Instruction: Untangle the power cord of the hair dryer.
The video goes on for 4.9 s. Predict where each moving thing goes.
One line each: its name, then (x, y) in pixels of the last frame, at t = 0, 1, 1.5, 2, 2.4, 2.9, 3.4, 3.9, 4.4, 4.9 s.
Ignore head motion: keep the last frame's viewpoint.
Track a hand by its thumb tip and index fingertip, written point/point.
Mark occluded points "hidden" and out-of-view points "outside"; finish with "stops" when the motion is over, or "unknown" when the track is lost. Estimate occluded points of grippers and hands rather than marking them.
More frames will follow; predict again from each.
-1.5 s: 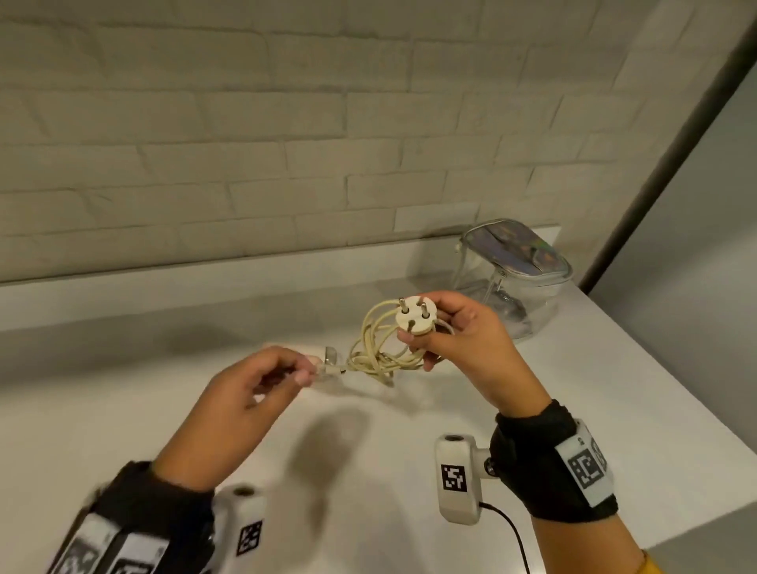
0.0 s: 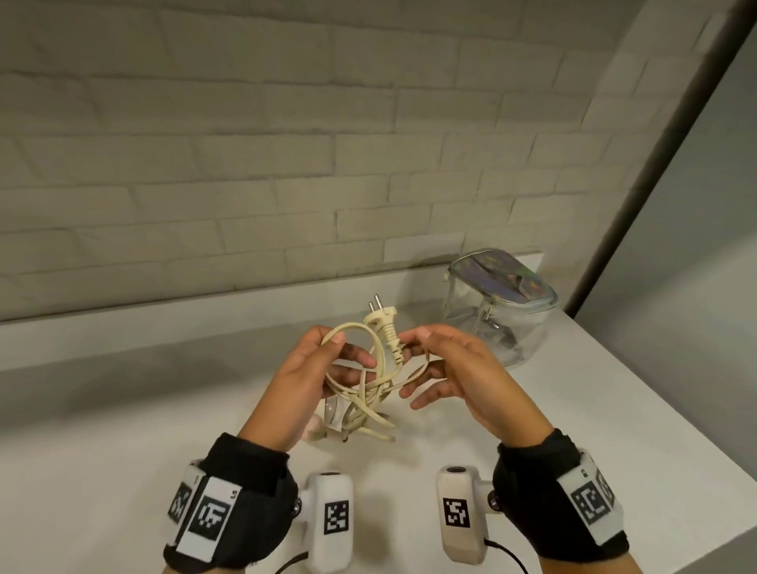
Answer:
cream power cord with plug: (364, 379) (385, 378) (374, 371) (357, 362) (363, 382) (399, 408) (397, 414) (375, 398) (394, 396) (402, 392)
left hand: (346, 332)/(353, 345) (393, 336)/(395, 337) (376, 361)/(350, 364) (300, 347)/(307, 319) (329, 381)/(331, 381) (386, 367)/(381, 344) (370, 312)/(413, 347) (355, 363)/(336, 370) (364, 384)/(357, 354) (368, 363)/(373, 350)
right hand: (410, 337)/(395, 343) (385, 364)/(390, 328) (382, 371)/(412, 327) (442, 333)/(448, 319) (421, 337)/(414, 327) (417, 353)/(408, 330) (406, 368)/(383, 339) (392, 372)/(403, 353) (419, 330)/(436, 317) (436, 333)/(433, 319)

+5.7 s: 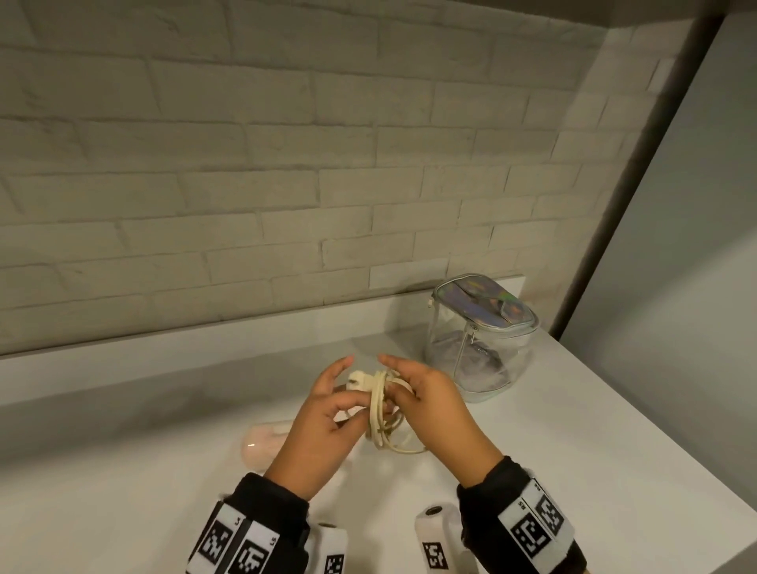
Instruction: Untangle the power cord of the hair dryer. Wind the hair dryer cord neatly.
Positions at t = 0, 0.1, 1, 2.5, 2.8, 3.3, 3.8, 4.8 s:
cream power cord with plug: (383, 408) (381, 409) (367, 387) (324, 429) (324, 426) (405, 404) stops
pink and white hair dryer: (267, 444) (267, 444) (267, 444) (267, 444) (267, 444) (387, 480) (315, 470) (315, 470)
left hand: (371, 411)/(392, 409) (378, 406)/(372, 396) (281, 432)/(276, 450) (184, 470)/(177, 499) (201, 466)/(212, 459) (401, 445)/(395, 413) (404, 403)/(378, 377) (293, 441)/(295, 400)
right hand: (386, 381)/(373, 354) (377, 381)/(362, 358) (395, 360)/(386, 348) (457, 367)/(448, 375) (449, 367)/(438, 375) (407, 368)/(403, 372) (460, 395)/(463, 376) (390, 412)/(377, 417)

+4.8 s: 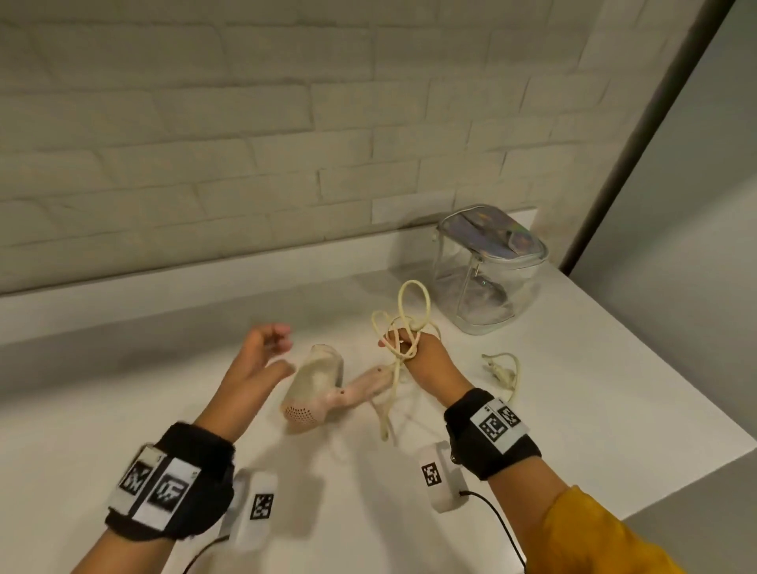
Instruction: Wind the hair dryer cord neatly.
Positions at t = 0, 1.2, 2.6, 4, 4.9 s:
cream power cord with plug: (405, 334) (385, 333) (379, 347) (382, 343) (336, 345)
left hand: (292, 366)/(293, 329) (375, 329)/(386, 325) (240, 416)/(274, 403) (207, 322)/(200, 315) (340, 316)/(356, 327)
right hand: (390, 342)/(378, 346) (369, 326)/(363, 332) (399, 319)/(388, 321) (399, 313)/(381, 320) (362, 327)/(359, 331)

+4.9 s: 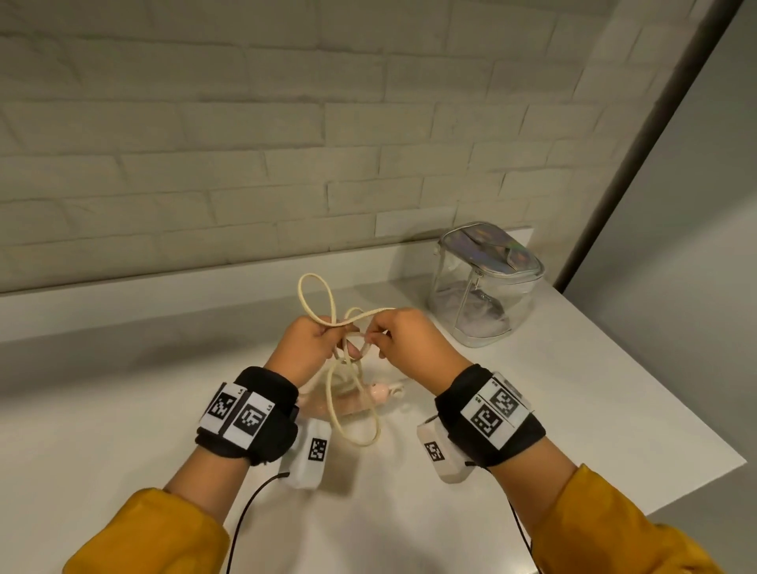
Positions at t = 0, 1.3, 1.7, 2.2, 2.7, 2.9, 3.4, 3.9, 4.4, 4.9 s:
cream power cord with plug: (343, 349) (370, 312) (300, 374) (252, 301) (320, 259) (332, 256) (298, 279) (354, 354) (351, 291) (392, 283)
pink and white hair dryer: (337, 400) (337, 400) (337, 400) (300, 390) (318, 376) (324, 378) (377, 384) (387, 393) (404, 392) (390, 391)
left hand: (348, 321)/(364, 332) (226, 306)/(237, 322) (238, 264)/(260, 263) (236, 73)/(256, 106) outside outside (246, 221)/(255, 223) (344, 296)/(375, 271) (269, 284)/(262, 308) (389, 341)/(383, 338)
right hand: (369, 333)/(365, 337) (558, 266)/(552, 259) (416, 365)/(400, 366) (335, 407)/(338, 396) (299, 306)/(283, 281) (322, 293)/(310, 289) (409, 269)/(407, 284) (404, 287)/(390, 290) (452, 286)/(443, 286) (412, 277)/(402, 282)

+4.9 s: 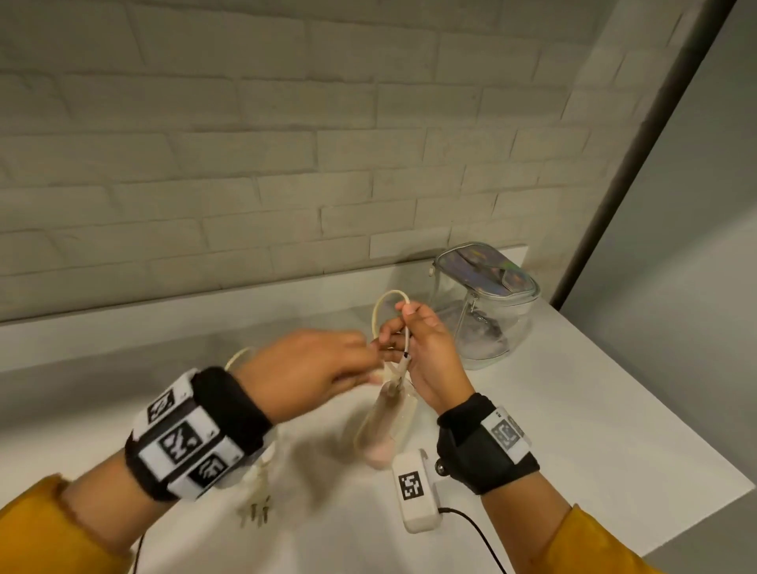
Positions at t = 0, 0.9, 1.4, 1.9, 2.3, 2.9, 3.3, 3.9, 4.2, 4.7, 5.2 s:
cream power cord with plug: (384, 314) (365, 322) (371, 337) (388, 332) (380, 340) (365, 329) (391, 322) (358, 337) (378, 329) (383, 327) (377, 324)
pink and white hair dryer: (384, 428) (385, 431) (376, 436) (390, 434) (379, 439) (370, 431) (376, 425) (363, 439) (379, 437) (375, 432) (371, 429)
left hand: (381, 378)/(376, 373) (307, 368)/(317, 370) (388, 363)/(382, 355) (344, 344)/(335, 348) (397, 315)/(361, 313) (321, 382)/(313, 401) (291, 463)/(313, 438) (374, 285)/(340, 291) (287, 279)/(294, 282) (283, 387)/(301, 397) (366, 360)/(353, 362)
right hand: (406, 306)/(395, 311) (419, 305)/(409, 324) (379, 311)/(367, 328) (421, 306)/(406, 322) (402, 306)/(382, 346) (392, 301)/(380, 326) (418, 294)/(402, 314) (383, 308)/(359, 351) (407, 311)/(404, 345) (412, 317)/(402, 330) (384, 311)/(365, 323)

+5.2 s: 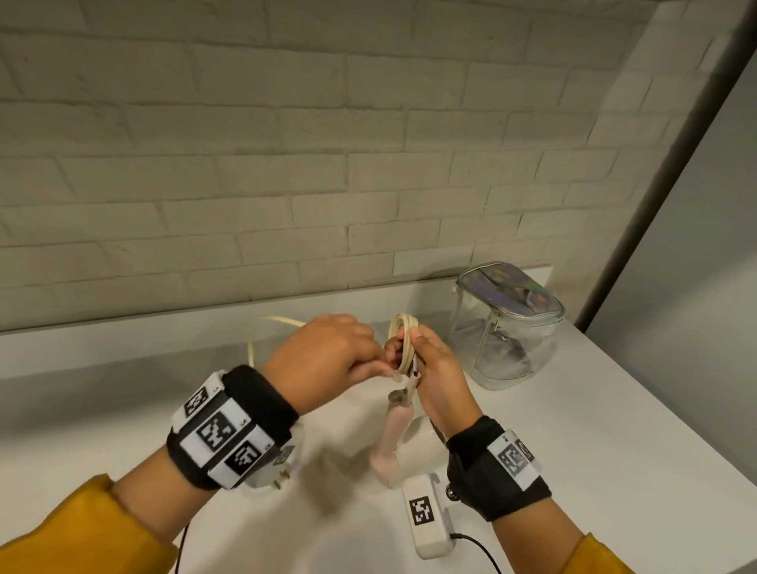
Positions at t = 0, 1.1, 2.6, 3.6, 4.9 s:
cream power cord with plug: (405, 340) (400, 351) (391, 358) (387, 352) (396, 357)
left hand: (395, 374)/(381, 375) (325, 393)/(332, 413) (382, 288)/(375, 301) (328, 422)/(318, 413) (298, 352)/(308, 359)
right hand: (411, 327)/(393, 338) (431, 329)/(414, 351) (416, 333)/(401, 365) (415, 323)/(399, 341) (425, 328)/(427, 362)

